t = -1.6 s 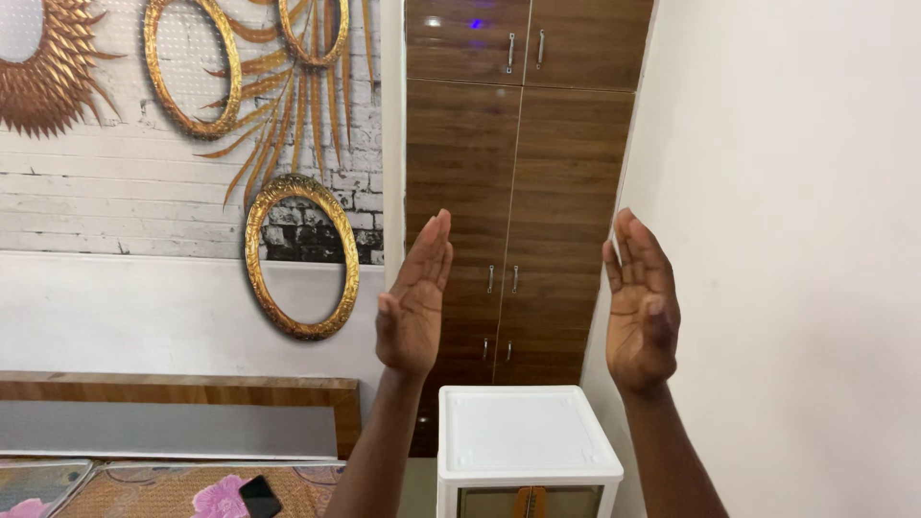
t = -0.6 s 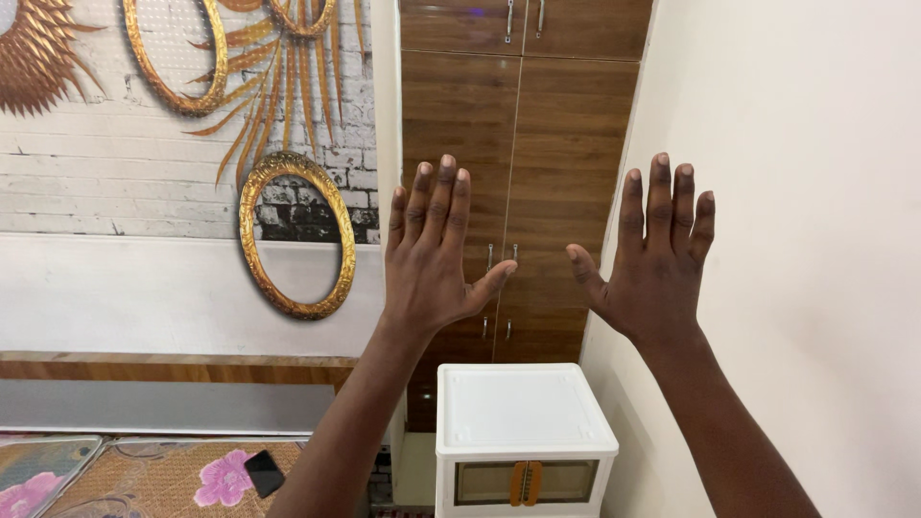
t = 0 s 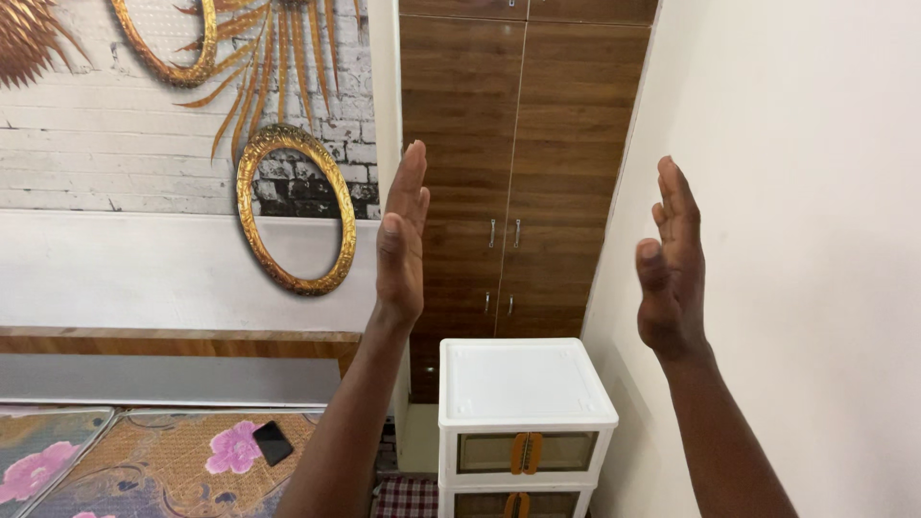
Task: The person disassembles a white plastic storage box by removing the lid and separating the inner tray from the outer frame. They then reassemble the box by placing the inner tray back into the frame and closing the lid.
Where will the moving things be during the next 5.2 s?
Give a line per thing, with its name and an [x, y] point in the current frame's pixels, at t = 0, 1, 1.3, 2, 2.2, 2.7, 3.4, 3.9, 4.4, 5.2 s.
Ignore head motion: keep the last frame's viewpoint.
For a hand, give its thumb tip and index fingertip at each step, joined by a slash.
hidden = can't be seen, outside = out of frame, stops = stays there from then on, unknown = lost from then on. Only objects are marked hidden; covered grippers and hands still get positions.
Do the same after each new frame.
right hand: [650, 250]/[674, 169] [654, 381]/[632, 326] [636, 401]/[620, 353] [627, 440]/[614, 402] [622, 449]/[609, 414] [617, 458]/[604, 424] [582, 463]/[577, 433] [579, 447]/[576, 435] [591, 430]/[589, 426] [574, 440]/[600, 447]

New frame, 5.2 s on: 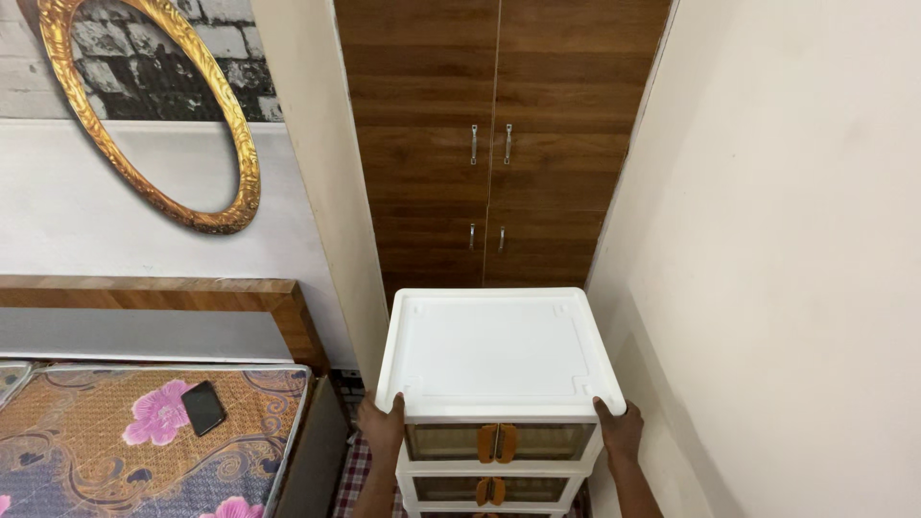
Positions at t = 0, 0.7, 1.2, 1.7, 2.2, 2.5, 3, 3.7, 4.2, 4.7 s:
left hand: [401, 397]/[372, 391] [388, 404]/[380, 397] [337, 435]/[332, 419] outside outside outside outside outside outside outside
right hand: [594, 397]/[625, 400] [599, 403]/[615, 403] [592, 404]/[602, 398] [531, 429]/[537, 412] [325, 452]/[337, 426] [208, 496]/[234, 466] outside outside outside outside

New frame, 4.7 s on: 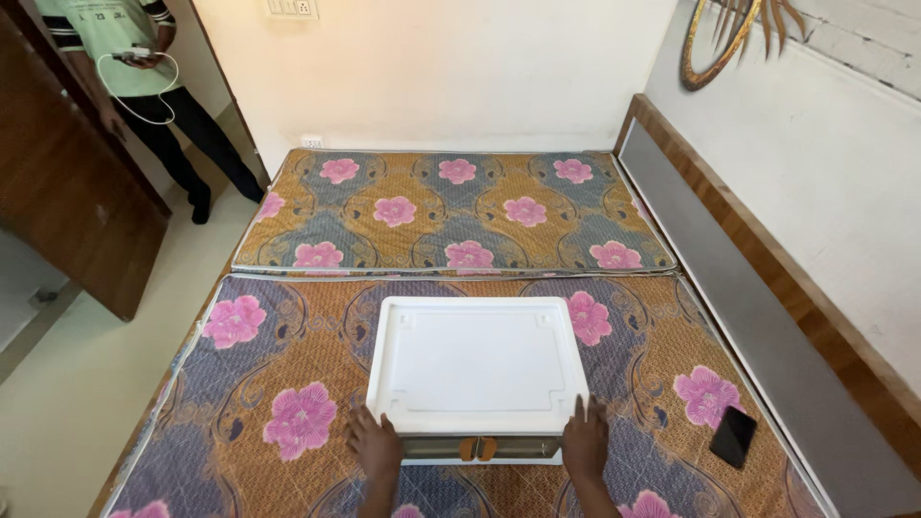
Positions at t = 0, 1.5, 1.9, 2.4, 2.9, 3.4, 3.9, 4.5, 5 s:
left hand: [388, 415]/[366, 400] [423, 486]/[409, 419] [427, 478]/[411, 414] [428, 476]/[409, 413] [418, 443]/[397, 406] [403, 418]/[378, 415] [399, 418]/[381, 415] [390, 411]/[374, 409] [398, 420]/[369, 417]
right hand: [564, 417]/[580, 392] [547, 445]/[559, 421] [551, 446]/[561, 421] [549, 446]/[556, 415] [562, 427]/[571, 407] [578, 417]/[610, 410] [587, 421]/[609, 408] [607, 395]/[602, 395] [600, 413]/[597, 405]

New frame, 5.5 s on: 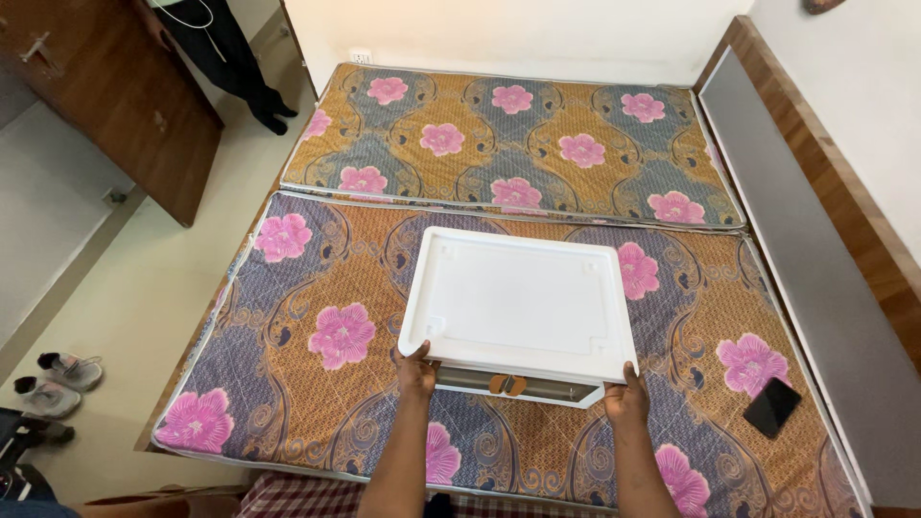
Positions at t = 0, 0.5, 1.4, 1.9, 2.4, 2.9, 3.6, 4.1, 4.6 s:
left hand: [430, 340]/[404, 331] [428, 346]/[404, 336] [403, 351]/[410, 337] [433, 380]/[416, 344] [383, 397]/[377, 363] [293, 413]/[279, 384] [274, 426]/[264, 405] [288, 434]/[278, 419] [303, 443]/[294, 429]
right hand: [630, 353]/[631, 345] [632, 355]/[631, 346] [673, 341]/[657, 332] [530, 359]/[539, 340] [469, 377]/[477, 341] [374, 399]/[396, 363] [326, 418]/[352, 389] [343, 433]/[355, 411] [353, 443]/[362, 427]

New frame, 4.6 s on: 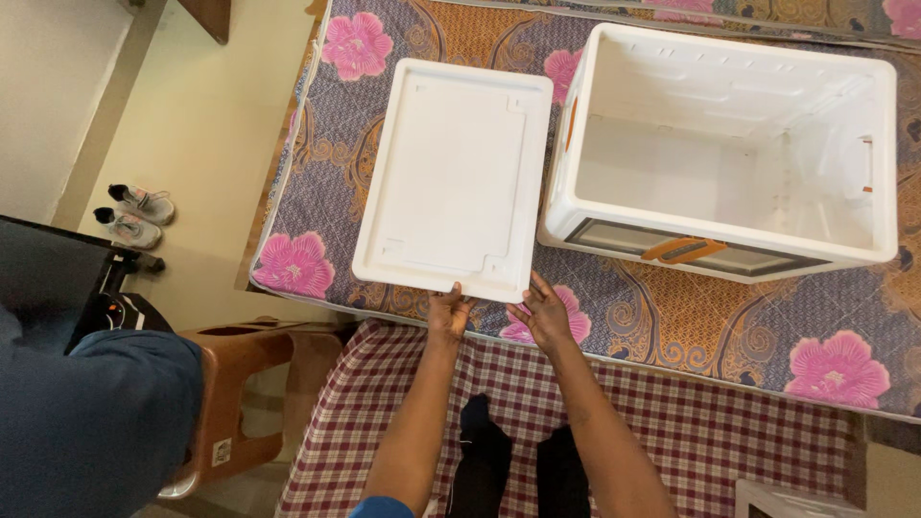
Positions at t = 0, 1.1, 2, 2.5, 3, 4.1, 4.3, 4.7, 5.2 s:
left hand: [460, 285]/[440, 268] [446, 301]/[442, 299] [601, 213]/[568, 216] [675, 198]/[631, 210] [707, 203]/[676, 205] outside/[903, 87] outside/[913, 82] outside outside
right hand: [525, 292]/[528, 273] [551, 306]/[544, 294] [852, 271]/[836, 265] [913, 236]/[901, 248] outside/[913, 230] outside outside outside outside

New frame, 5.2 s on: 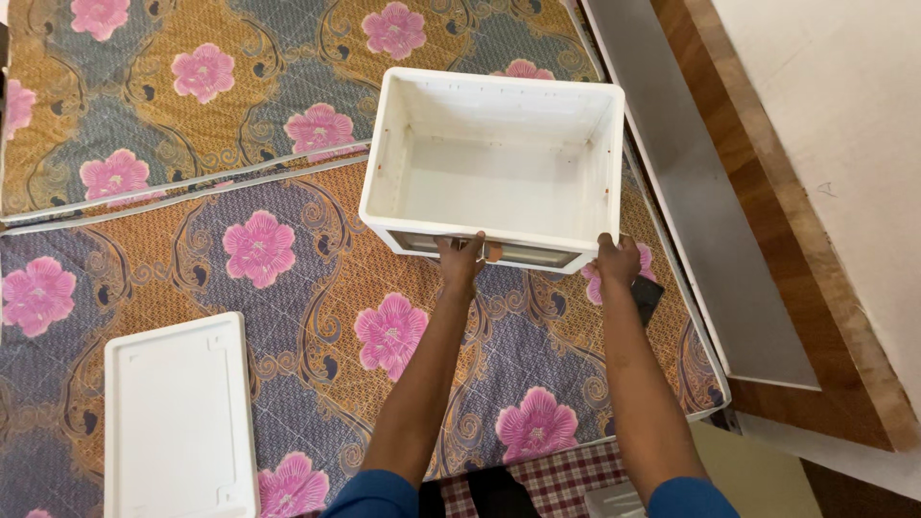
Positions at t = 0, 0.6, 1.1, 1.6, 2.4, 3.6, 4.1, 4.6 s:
left hand: [478, 238]/[437, 230] [508, 236]/[472, 208] [498, 260]/[470, 230] [491, 264]/[468, 231] [510, 244]/[480, 217] [511, 253]/[489, 220] stops
right hand: [601, 236]/[607, 234] [513, 268]/[514, 281] [599, 237]/[598, 249] [575, 241]/[571, 251] [626, 231]/[620, 234] [665, 201]/[656, 202] [681, 204]/[656, 204] [688, 211]/[660, 209]

